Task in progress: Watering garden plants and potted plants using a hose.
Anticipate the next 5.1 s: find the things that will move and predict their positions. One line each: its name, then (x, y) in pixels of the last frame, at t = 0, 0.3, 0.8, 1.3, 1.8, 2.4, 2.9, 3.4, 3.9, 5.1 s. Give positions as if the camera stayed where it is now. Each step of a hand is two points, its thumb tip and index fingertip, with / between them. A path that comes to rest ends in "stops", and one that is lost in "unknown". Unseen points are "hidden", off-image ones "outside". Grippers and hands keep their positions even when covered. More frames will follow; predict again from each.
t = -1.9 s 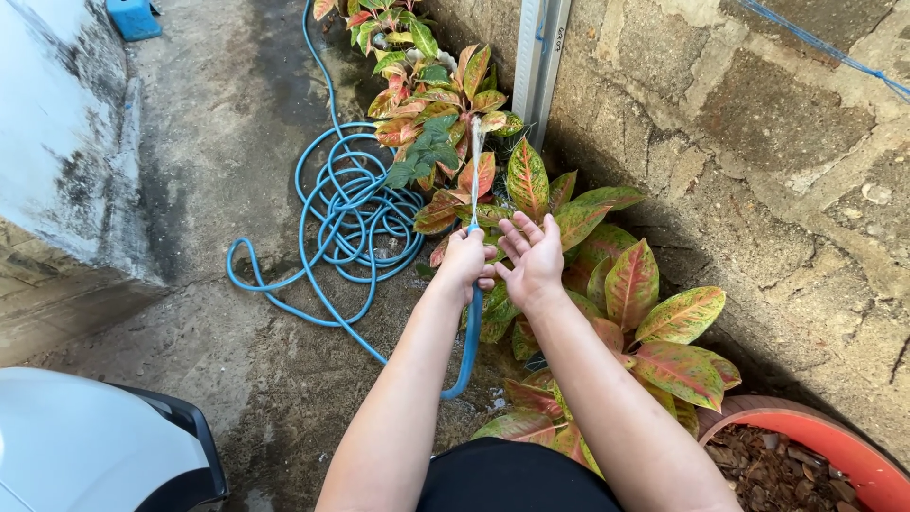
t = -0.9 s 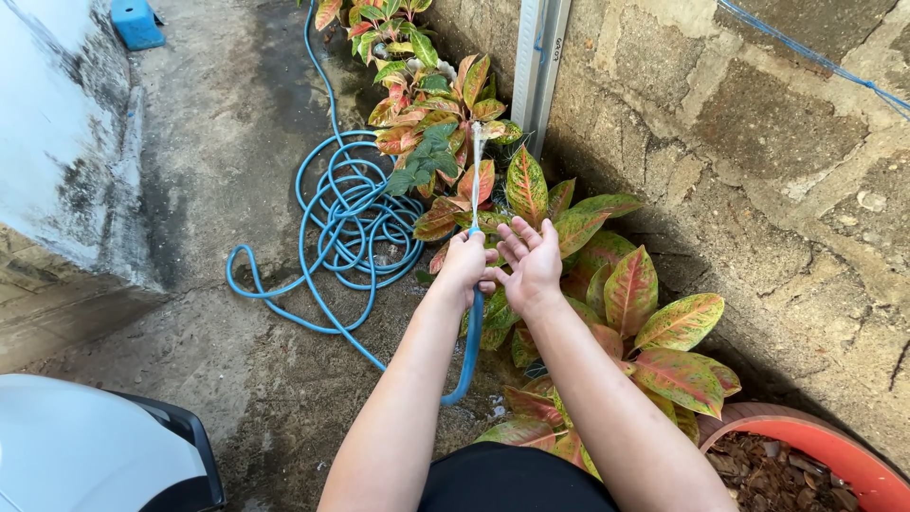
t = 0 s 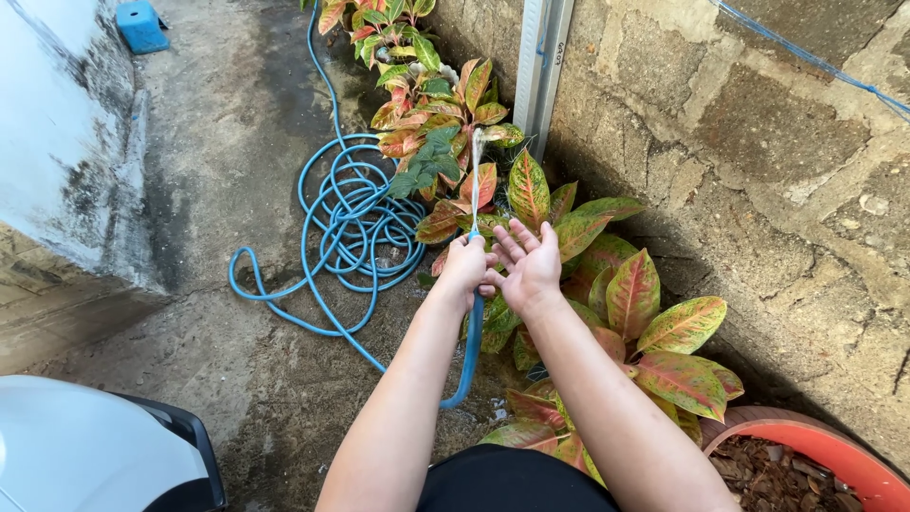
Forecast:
blue garden hose: (476, 317) (476, 318) (476, 317) (479, 318) (480, 319) (478, 319) (471, 319) (455, 319) (430, 318) (419, 326)
left hand: (478, 234)/(480, 239) (479, 236)/(481, 241) (478, 237)/(481, 242) (482, 238)/(484, 244) (481, 239)/(482, 245) (479, 241)/(481, 247) (473, 241)/(475, 245) (459, 240)/(464, 247) (442, 238)/(445, 245) (432, 246)/(437, 251)
right hand: (547, 223)/(510, 222) (546, 224)/(510, 223) (547, 226)/(511, 225) (551, 227)/(518, 224) (551, 230)/(519, 225) (551, 229)/(519, 226) (546, 232)/(513, 229) (526, 236)/(493, 231) (497, 230)/(469, 227) (489, 239)/(464, 233)

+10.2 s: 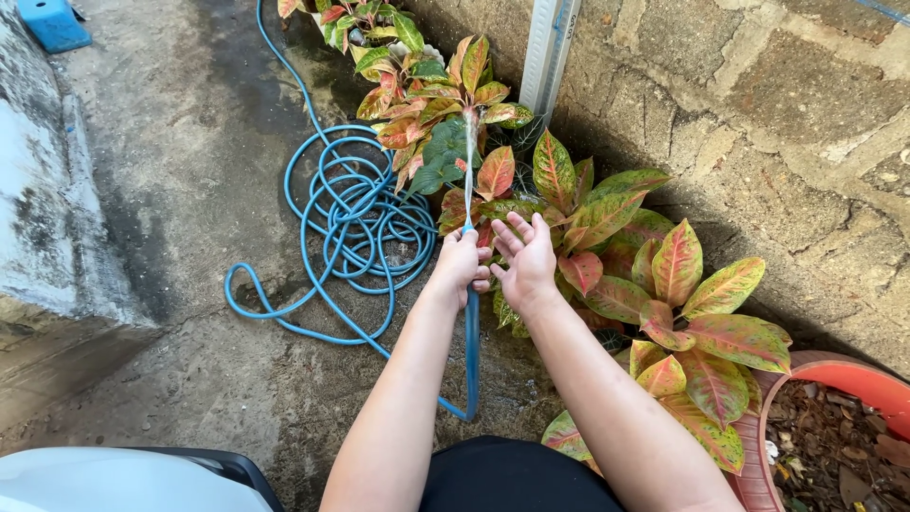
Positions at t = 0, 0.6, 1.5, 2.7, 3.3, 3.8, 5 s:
blue garden hose: (472, 311) (474, 312) (481, 327) (504, 220) (494, 231) (500, 253) (506, 269)
left hand: (473, 229)/(474, 232) (476, 230)/(478, 232) (483, 246)/(487, 251) (504, 142)/(508, 144) (488, 150)/(487, 152) (493, 179)/(493, 182) (506, 189)/(506, 191)
right hand: (540, 217)/(509, 214) (540, 216)/(509, 213) (534, 225)/(504, 225) (532, 112)/(506, 142) (595, 97)/(557, 109) (617, 120)/(563, 124) (571, 141)/(564, 150)

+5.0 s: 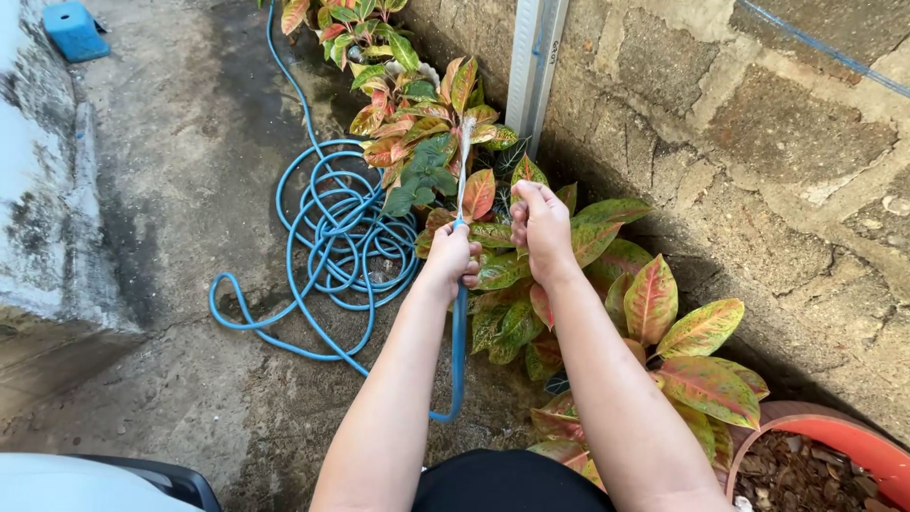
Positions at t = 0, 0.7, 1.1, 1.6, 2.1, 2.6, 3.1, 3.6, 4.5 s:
blue garden hose: (459, 307) (455, 314) (452, 326) (456, 326) (453, 329) (451, 332) (453, 331) (454, 330) (462, 337)
left hand: (464, 225)/(465, 226) (458, 234)/(462, 233) (459, 247)/(460, 251) (464, 244)/(464, 244) (460, 246)/(462, 249) (453, 249)/(457, 249) (459, 249)/(462, 251) (460, 250)/(462, 249) (469, 254)/(468, 255)
right hand: (522, 184)/(516, 192) (545, 179)/(527, 194) (550, 186)/(532, 200) (551, 187)/(533, 201) (549, 189)/(531, 203) (550, 196)/(533, 208) (550, 198)/(534, 210) (550, 196)/(533, 208) (515, 227)/(504, 239)

